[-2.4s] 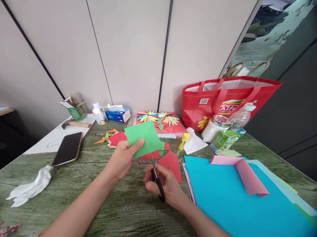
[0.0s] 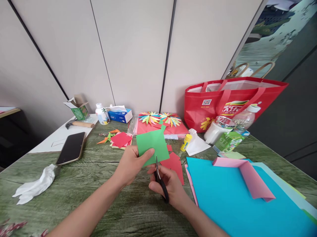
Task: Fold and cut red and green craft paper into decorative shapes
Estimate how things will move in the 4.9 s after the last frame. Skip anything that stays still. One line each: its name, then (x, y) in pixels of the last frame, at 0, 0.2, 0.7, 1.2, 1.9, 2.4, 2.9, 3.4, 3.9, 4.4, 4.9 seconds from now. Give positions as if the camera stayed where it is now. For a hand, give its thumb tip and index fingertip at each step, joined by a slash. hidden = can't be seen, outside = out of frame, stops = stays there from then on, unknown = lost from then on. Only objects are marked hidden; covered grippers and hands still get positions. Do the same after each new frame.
green paper sheet: (153, 147) (152, 147) (152, 148) (149, 153) (149, 153) (149, 154) (149, 154) (149, 154) (152, 158) stops
left hand: (156, 151)/(157, 157) (156, 151)/(157, 156) (157, 151)/(158, 153) (152, 147)/(152, 149) (152, 148)/(153, 150) (152, 148)/(153, 150) (152, 148)/(153, 149) (153, 148)/(153, 150) (154, 149)/(153, 160) (154, 150)/(150, 162) (154, 150)/(153, 163)
right hand: (149, 186)/(150, 176) (148, 186)/(150, 177) (148, 185)/(150, 179) (146, 191)/(146, 178) (145, 190)/(147, 181) (145, 188)/(148, 183) stops

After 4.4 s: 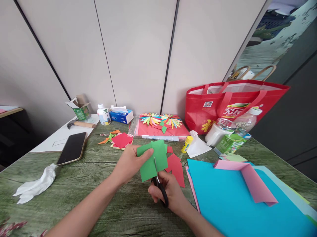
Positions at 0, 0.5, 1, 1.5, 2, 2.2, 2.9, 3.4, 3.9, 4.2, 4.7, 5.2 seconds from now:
black-handled scissors: (159, 183) (159, 183) (159, 183) (159, 183) (159, 182) (158, 184) (182, 163) (182, 162) (176, 164) (176, 168) (175, 168) (165, 175)
green paper half: hidden hidden hidden hidden hidden hidden (171, 159) (173, 158) (167, 165) stops
red paper sheet: hidden hidden hidden hidden hidden hidden (157, 156) (157, 156) (150, 146) (160, 162) (159, 161) (139, 138)
left hand: (155, 151)/(151, 163) (156, 151)/(154, 164) (155, 151)/(151, 164) (155, 152)/(152, 164) (155, 153)/(152, 164) (152, 148)/(149, 157) (157, 155)/(156, 160) (148, 157)/(153, 147) (154, 151)/(156, 151) (166, 168)/(167, 167) (164, 161)/(165, 157) (147, 140)/(147, 136)
right hand: (146, 189)/(150, 186) (147, 189)/(149, 186) (147, 189)/(149, 187) (147, 188)/(152, 191) (147, 186)/(150, 188) (145, 191)/(148, 185) (174, 158)/(178, 155) (175, 157)/(179, 154) (168, 159)/(170, 155) (164, 163)/(168, 156) (165, 163)/(169, 156) (154, 178)/(154, 164)

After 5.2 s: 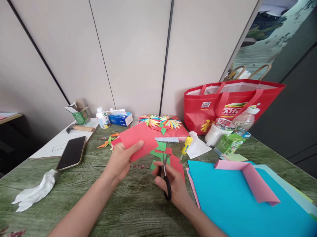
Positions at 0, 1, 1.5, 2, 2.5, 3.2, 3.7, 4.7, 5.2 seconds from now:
black-handled scissors: (165, 178) (160, 187) stops
red paper sheet: (139, 141) (150, 153) (150, 152) (150, 153) (150, 153) (150, 152) (149, 157) stops
left hand: (146, 142)/(146, 138) (156, 153)/(155, 157) (156, 153)/(156, 158) (156, 153)/(156, 157) (156, 153)/(156, 159) (155, 152)/(155, 154) (153, 151)/(153, 157) (153, 152)/(152, 160) (154, 152)/(152, 160)
right hand: (154, 180)/(154, 166) (148, 193)/(150, 180) (148, 194)/(150, 181) (147, 194)/(150, 184) (147, 196)/(151, 185) (146, 193)/(152, 188) (146, 196)/(150, 185) (145, 194)/(151, 189) (145, 194)/(152, 191)

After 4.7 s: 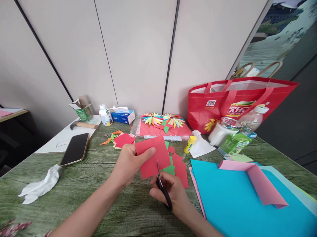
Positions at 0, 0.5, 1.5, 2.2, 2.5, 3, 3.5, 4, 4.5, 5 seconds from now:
black-handled scissors: (161, 185) (161, 185) (162, 185) (162, 186) (162, 186) (168, 182) (171, 177) (181, 171) (171, 179) (180, 171)
red paper sheet: (153, 157) (153, 157) (155, 160) (155, 161) (155, 161) (148, 145) (153, 165) (157, 166) (156, 152) (161, 162)
left hand: (156, 150)/(155, 158) (157, 151)/(155, 158) (159, 152)/(160, 161) (159, 152)/(159, 163) (159, 152)/(158, 164) (151, 142)/(154, 154) (156, 159)/(155, 147) (159, 165)/(159, 161) (155, 145)/(158, 144) (165, 167)/(165, 170)
right hand: (148, 192)/(153, 187) (147, 192)/(154, 189) (149, 191)/(160, 188) (149, 190)/(159, 189) (148, 190)/(157, 191) (156, 183)/(159, 171) (161, 174)/(164, 164) (168, 165)/(173, 157) (158, 179)/(159, 169) (166, 168)/(170, 162)

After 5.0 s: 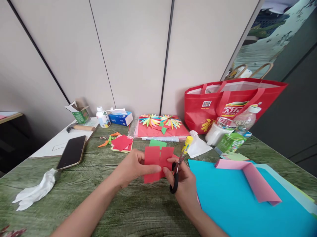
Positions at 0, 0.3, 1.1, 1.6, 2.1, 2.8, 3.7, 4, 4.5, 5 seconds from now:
black-handled scissors: (177, 171) (168, 177) (160, 187) stops
red paper sheet: (158, 163) (141, 143) (150, 152) (150, 153) (151, 154) (151, 154) (150, 154) (151, 154) (151, 154) (148, 156)
left hand: (162, 168)/(162, 171) (149, 144)/(150, 143) (155, 151)/(155, 153) (155, 152)/(155, 154) (155, 153)/(153, 157) (155, 153)/(155, 156) (156, 154)/(153, 158) (155, 154)/(154, 158) (156, 153)/(156, 157) (151, 147)/(152, 150)
right hand: (164, 169)/(168, 163) (155, 179)/(157, 170) (150, 193)/(149, 183) (149, 194)/(149, 183) (150, 195)/(150, 183) (149, 197)/(151, 186) (148, 196)/(151, 187) (148, 192)/(151, 189) (149, 191)/(152, 190) (147, 193)/(151, 191)

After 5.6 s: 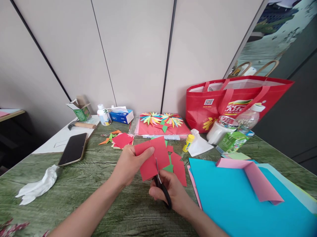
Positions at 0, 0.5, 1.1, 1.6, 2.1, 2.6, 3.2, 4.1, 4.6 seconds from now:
black-handled scissors: (160, 184) (160, 183) (160, 183) (160, 183) (161, 183) (157, 194) (158, 185) (177, 168) (159, 182)
second green paper sheet: (166, 144) (166, 144) (166, 144) (166, 144) (166, 144) (166, 144) (163, 142) (163, 164) (144, 142)
left hand: (156, 149)/(155, 158) (155, 149)/(153, 161) (155, 149)/(153, 160) (155, 149)/(152, 161) (156, 149)/(154, 159) (158, 154)/(157, 154) (155, 143)/(165, 138) (167, 163)/(169, 159) (149, 137)/(149, 136)
right hand: (147, 192)/(154, 188) (148, 190)/(154, 188) (148, 188)/(151, 187) (148, 189)/(151, 188) (148, 186)/(152, 187) (147, 213)/(147, 201) (150, 203)/(147, 191) (165, 165)/(167, 158) (148, 190)/(149, 177)

